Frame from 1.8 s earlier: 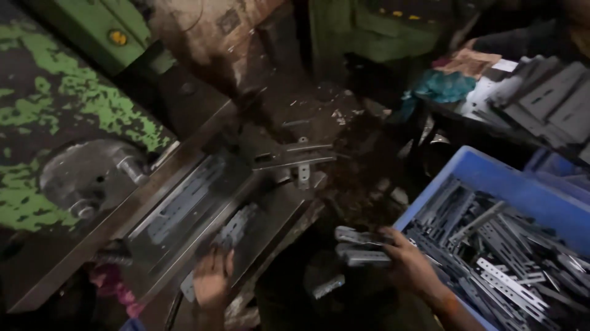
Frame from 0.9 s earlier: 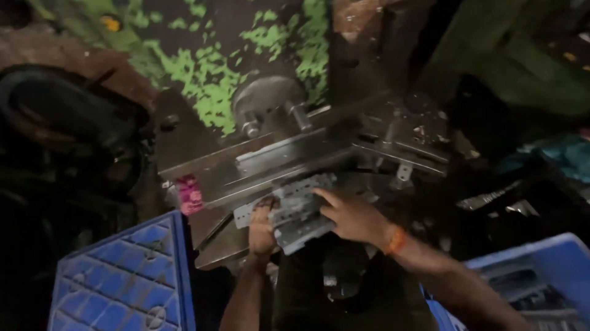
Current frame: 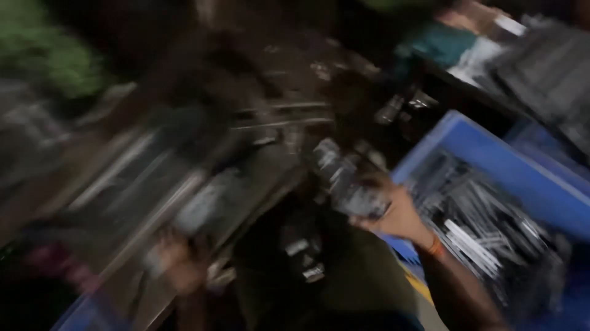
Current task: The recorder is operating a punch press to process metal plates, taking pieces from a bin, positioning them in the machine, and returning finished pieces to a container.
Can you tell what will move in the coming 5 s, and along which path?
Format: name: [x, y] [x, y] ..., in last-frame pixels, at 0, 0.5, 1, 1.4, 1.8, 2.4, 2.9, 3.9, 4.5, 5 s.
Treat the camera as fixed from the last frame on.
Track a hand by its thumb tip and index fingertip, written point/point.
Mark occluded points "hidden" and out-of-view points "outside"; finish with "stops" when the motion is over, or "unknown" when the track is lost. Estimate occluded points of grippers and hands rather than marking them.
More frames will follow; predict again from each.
bunch of bent metal channels: [348, 184] [441, 191] hidden hidden hidden hidden hidden hidden hidden hidden
perforated metal plate: hidden hidden hidden hidden [182, 222] [149, 159] [220, 168] [326, 182] [351, 207] [341, 168]
perforated metal plate: hidden hidden hidden hidden hidden hidden hidden [146, 165] [148, 148] hidden
right hand: [355, 226]/[353, 198] [418, 209]/[449, 199] [410, 224]/[424, 215] [352, 222]/[359, 202] [321, 239]/[319, 216] [321, 235]/[318, 218] [313, 233]/[310, 220] [322, 187]/[319, 182] [346, 198]/[340, 204] [325, 186]/[330, 183]

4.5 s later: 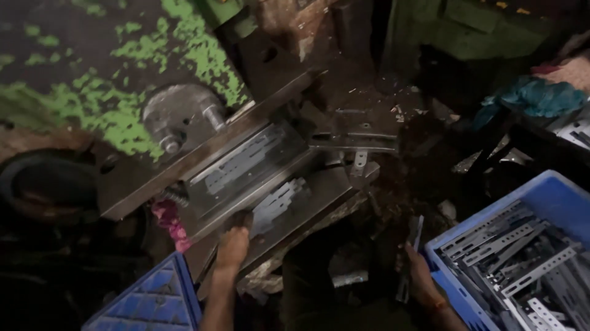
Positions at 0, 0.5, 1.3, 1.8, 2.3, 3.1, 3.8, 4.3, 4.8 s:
perforated metal plate: [410, 256] [405, 212] [287, 207] [397, 259] [398, 256] [250, 198] [480, 242] [460, 246] hidden
perforated metal plate: [242, 162] hidden hidden [410, 264] [411, 259] hidden hidden hidden hidden
perforated metal plate: hidden hidden [260, 224] [241, 164] [241, 165] [240, 175] hidden hidden hidden
perforated metal plate: hidden hidden hidden hidden hidden [256, 225] [239, 167] [234, 171] hidden
left hand: [250, 233]/[247, 227] [231, 239]/[232, 235] [251, 245]/[251, 228] [253, 185]/[245, 172] [248, 236]/[247, 223] [258, 245]/[260, 232] [240, 185]/[241, 174] [249, 238]/[251, 224] [333, 207]/[336, 202]
right hand: [406, 245]/[399, 250] [386, 224]/[391, 223] [307, 205]/[301, 193] [404, 256]/[391, 257] [406, 250]/[391, 252] [265, 194]/[261, 186] [456, 257]/[463, 252] [469, 261]/[458, 248] unknown

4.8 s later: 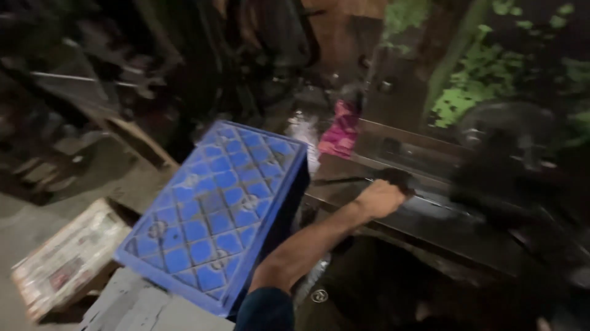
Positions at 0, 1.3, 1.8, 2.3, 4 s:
perforated metal plate: hidden [455, 291] [417, 257] [357, 198] hidden
left hand: [394, 202]/[399, 199] [333, 146]/[331, 137] [331, 185]/[325, 168] [323, 185]/[321, 171] [276, 205]/[281, 195]

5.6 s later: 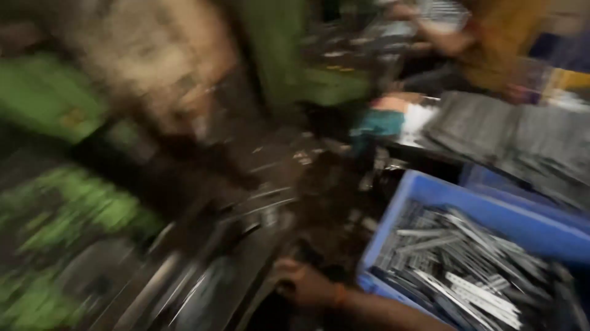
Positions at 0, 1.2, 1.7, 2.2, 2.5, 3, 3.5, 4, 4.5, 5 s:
perforated metal plate: hidden [340, 288] [337, 267] [211, 294] [137, 317] [317, 265] [332, 286] [311, 269] [154, 306] [287, 235]
perforated metal plate: hidden [143, 265] [149, 264] [147, 270] [146, 273] [335, 253] [348, 281] [332, 257] hidden hidden
perforated metal plate: hidden hidden hidden hidden [176, 323] [137, 275] [141, 268] [136, 268] [132, 269] hidden
perforated metal plate: hidden hidden hidden hidden hidden hidden hidden hidden [171, 328] [140, 289]
left hand: outside/[206, 312] [161, 281]/[140, 268] [180, 329]/[174, 325] outside/[165, 323] outside/[190, 327] [141, 290]/[142, 278] [195, 322]/[168, 312] outside outside [141, 304]/[134, 287]
right hand: [281, 297]/[271, 282] [341, 276]/[331, 284] [326, 266]/[328, 273] [236, 278]/[227, 270] [143, 291]/[120, 282] [321, 257]/[313, 258] [336, 275]/[327, 283] [314, 269]/[311, 266] [172, 287]/[172, 280] [283, 266]/[279, 256]

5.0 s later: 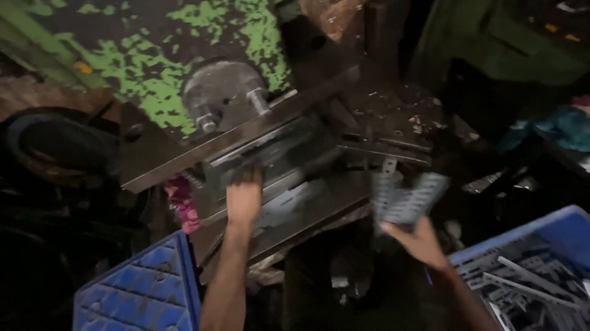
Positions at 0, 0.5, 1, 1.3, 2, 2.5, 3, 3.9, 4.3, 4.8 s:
perforated metal plate: [406, 202] [420, 278] [416, 223] [341, 218] [327, 217] [440, 272] [404, 252] [257, 186] [317, 233] [395, 199]
perforated metal plate: [258, 170] [258, 155] [258, 155] hidden hidden hidden hidden hidden hidden hidden
perforated metal plate: hidden hidden hidden hidden [274, 204] [264, 154] [264, 154] [256, 154] hidden hidden
left hand: [256, 182]/[256, 166] [291, 212]/[282, 193] [249, 221]/[252, 212] [269, 226]/[272, 207] [258, 211]/[258, 192] [289, 198]/[282, 180] [250, 221]/[258, 209] [281, 228]/[281, 209] [254, 224]/[251, 223] [114, 316]/[118, 318]
right hand: [385, 227]/[385, 215] [431, 271]/[412, 266] [391, 237]/[401, 233] [362, 216]/[360, 197] [351, 224]/[348, 204] [442, 295]/[451, 276] [422, 272]/[424, 252] [287, 191]/[267, 178] [330, 250]/[323, 234] [383, 230]/[386, 210]

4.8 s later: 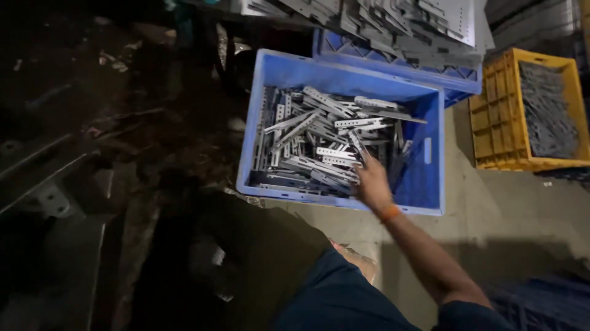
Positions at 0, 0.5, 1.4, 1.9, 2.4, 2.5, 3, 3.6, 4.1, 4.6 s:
perforated metal plate: hidden [229, 173] [207, 130] [209, 140] [210, 150] [233, 169] [425, 228] [413, 190] [271, 191] [234, 165]
perforated metal plate: hidden hidden hidden hidden [237, 188] [233, 189] [209, 125] [210, 123] hidden hidden
left hand: [95, 320]/[99, 321] [212, 205]/[207, 187] [232, 203]/[232, 187] [242, 211]/[238, 190] [238, 212]/[239, 199] [231, 208]/[230, 189] [233, 152]/[223, 135] [227, 194]/[228, 185] [223, 206]/[223, 189] [228, 208]/[227, 193]
right hand: [351, 184]/[352, 164] [353, 243]/[355, 227] [358, 238]/[362, 226] [323, 192]/[324, 180] [215, 170]/[207, 143] [246, 176]/[247, 160] [437, 221]/[421, 224] [395, 202]/[395, 196] [294, 179]/[276, 164] [253, 164]/[246, 153]

